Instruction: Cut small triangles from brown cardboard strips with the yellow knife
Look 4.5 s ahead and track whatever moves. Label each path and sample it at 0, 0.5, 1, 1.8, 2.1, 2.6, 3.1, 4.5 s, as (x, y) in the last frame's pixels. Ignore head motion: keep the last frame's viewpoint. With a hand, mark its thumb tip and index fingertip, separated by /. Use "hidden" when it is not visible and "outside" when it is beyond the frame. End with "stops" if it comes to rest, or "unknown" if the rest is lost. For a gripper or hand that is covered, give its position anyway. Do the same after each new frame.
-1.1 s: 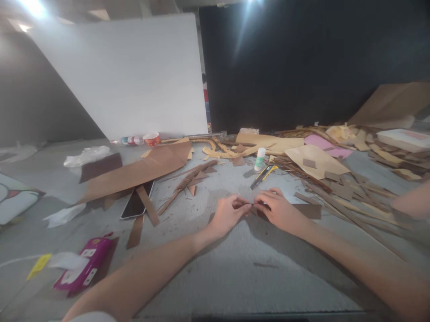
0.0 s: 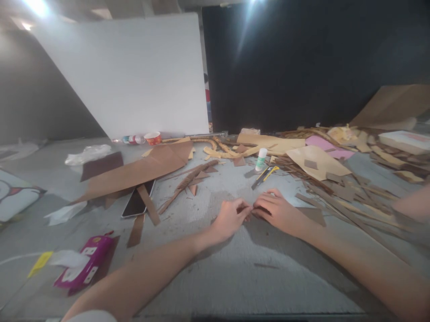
brown cardboard strip: (288, 213) (289, 218) (289, 218) (285, 217) (276, 205) (270, 200) (273, 203) (256, 178)
yellow utility knife: (267, 175) (267, 175) (267, 175) (267, 175) (267, 175) (267, 175) (268, 177) (255, 196)
left hand: (252, 208)/(251, 216) (254, 211)/(253, 219) (254, 209)/(252, 218) (252, 207)/(250, 214) (242, 202)/(242, 206) (236, 209)/(243, 211) (236, 211)/(248, 209) (233, 199)/(240, 192)
right hand: (253, 210)/(258, 215) (252, 215)/(258, 218) (253, 213)/(259, 218) (257, 218)/(265, 223) (259, 206)/(258, 205) (266, 192)/(259, 186) (277, 183)/(265, 172) (261, 208)/(252, 191)

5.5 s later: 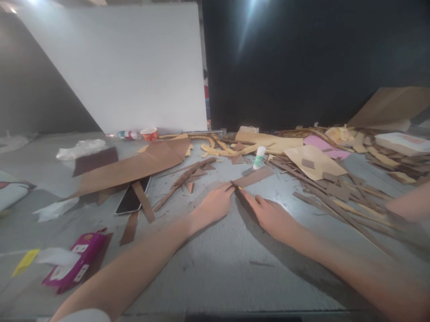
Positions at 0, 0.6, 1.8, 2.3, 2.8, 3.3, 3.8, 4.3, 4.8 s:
brown cardboard strip: (253, 178) (253, 178) (257, 180) (256, 180) (256, 180) (254, 181) (256, 181) (254, 180) (261, 198)
yellow utility knife: (247, 196) (246, 195) (253, 192) (248, 195) (247, 196) (249, 201) (252, 194) (258, 200) (250, 218)
left hand: (227, 199)/(237, 191) (228, 198)/(239, 192) (224, 197)/(235, 192) (225, 197)/(236, 192) (225, 197)/(237, 192) (227, 197)/(236, 194) (224, 196)/(235, 193) (222, 193)/(234, 190) (228, 199)/(241, 200)
right hand: (265, 214)/(242, 192) (251, 203)/(243, 189) (255, 198)/(247, 186) (251, 201)/(243, 187) (249, 201)/(241, 188) (249, 201)/(240, 188) (254, 201)/(246, 186) (266, 188)/(259, 194) (253, 203)/(250, 200)

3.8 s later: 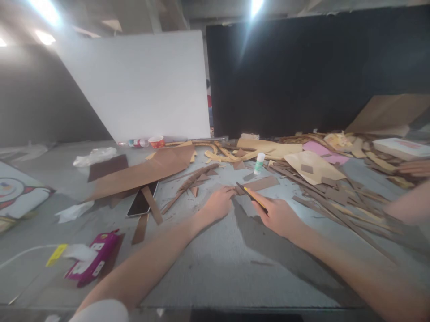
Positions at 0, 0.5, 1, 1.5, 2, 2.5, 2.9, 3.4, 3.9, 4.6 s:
brown cardboard strip: (257, 185) (255, 185) (262, 201) (265, 203) (266, 206) (264, 203) (268, 204) (269, 205) (266, 207) (262, 212)
yellow utility knife: (251, 195) (257, 200) (253, 221) stops
left hand: (227, 200)/(237, 197) (225, 197)/(236, 194) (231, 202)/(243, 203) (232, 205)/(244, 208) (236, 202)/(246, 198) (246, 206)/(246, 209) (249, 207)/(250, 214) (254, 208)/(252, 217) (253, 209)/(251, 220) (253, 211)/(253, 222)
right hand: (255, 204)/(248, 190) (266, 191)/(259, 197) (254, 206)/(252, 203) (253, 204)/(259, 205) (255, 209)/(259, 203) (250, 206)/(250, 209) (254, 208)/(253, 213) (253, 208)/(254, 216) (253, 209)/(255, 218) (256, 212)/(257, 219)

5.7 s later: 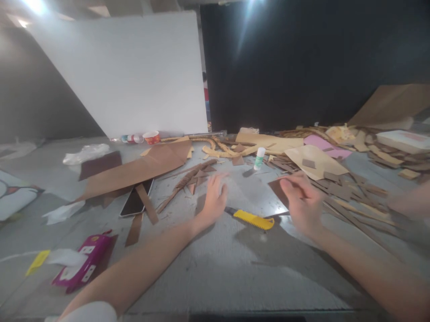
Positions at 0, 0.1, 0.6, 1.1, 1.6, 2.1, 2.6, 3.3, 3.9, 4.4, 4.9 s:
brown cardboard strip: (279, 191) (282, 189) (239, 213) (229, 214) (230, 214) (234, 210) (230, 200) stops
left hand: (223, 184)/(229, 176) (228, 187)/(236, 184) (230, 182)/(236, 183) (242, 198)/(241, 205) (243, 202)/(243, 206) (245, 201)/(248, 199) (245, 204)/(249, 192) (244, 202)/(247, 191) (242, 199)/(247, 194) (239, 199)/(245, 191) (239, 199)/(246, 197)
right hand: (282, 180)/(279, 181) (301, 173)/(298, 174) (262, 185)/(262, 189) (251, 196)/(257, 202) (254, 196)/(252, 196) (254, 196)/(254, 200) (252, 195)/(252, 197) (256, 203)/(244, 196) (252, 201)/(243, 199) (252, 203)/(247, 206) (252, 203)/(249, 206)

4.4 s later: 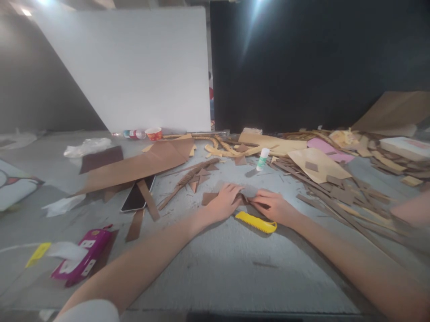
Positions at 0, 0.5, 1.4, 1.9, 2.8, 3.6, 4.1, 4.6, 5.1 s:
brown cardboard strip: (229, 199) (229, 199) (229, 199) (229, 199) (229, 200) (229, 200) (217, 199) (228, 211) (240, 216)
yellow utility knife: (255, 222) (255, 222) (255, 222) (255, 222) (255, 222) (255, 222) (254, 225) (267, 199) (268, 193)
left hand: (241, 199)/(247, 190) (241, 199)/(248, 197) (242, 199)/(245, 200) (242, 200)/(244, 201) (242, 200)/(246, 201) (241, 200)/(244, 201) (229, 198)/(232, 200) (225, 198)/(227, 202) (229, 194)/(227, 199)
right hand: (254, 203)/(249, 206) (254, 204)/(250, 206) (255, 206)/(254, 211) (256, 206)/(255, 212) (255, 208)/(255, 214) (259, 210)/(264, 219) (254, 231)/(246, 216) (268, 203)/(259, 196) (266, 197)/(262, 188)

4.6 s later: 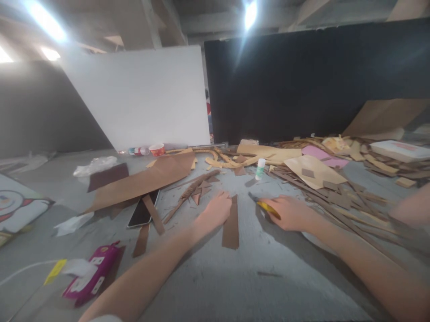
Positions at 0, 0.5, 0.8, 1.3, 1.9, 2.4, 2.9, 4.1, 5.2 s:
brown cardboard strip: (231, 222) (243, 226) (242, 225) (243, 225) (243, 194) (247, 193) stops
yellow utility knife: (267, 207) (268, 202) (267, 201) (266, 195) (265, 190) (252, 203) stops
left hand: (228, 208)/(230, 213) (231, 204)/(230, 210) (235, 204)/(236, 207) (223, 207)/(234, 211) (231, 206)/(235, 196) (234, 211)/(238, 209) (237, 213)/(244, 206) (232, 210)/(243, 204) (231, 207)/(241, 203)
right hand: (269, 212)/(260, 204) (267, 206)/(262, 197) (269, 206)/(262, 196) (270, 201)/(262, 191) (272, 198)/(262, 186) (260, 212)/(250, 199) (257, 215)/(248, 201) stops

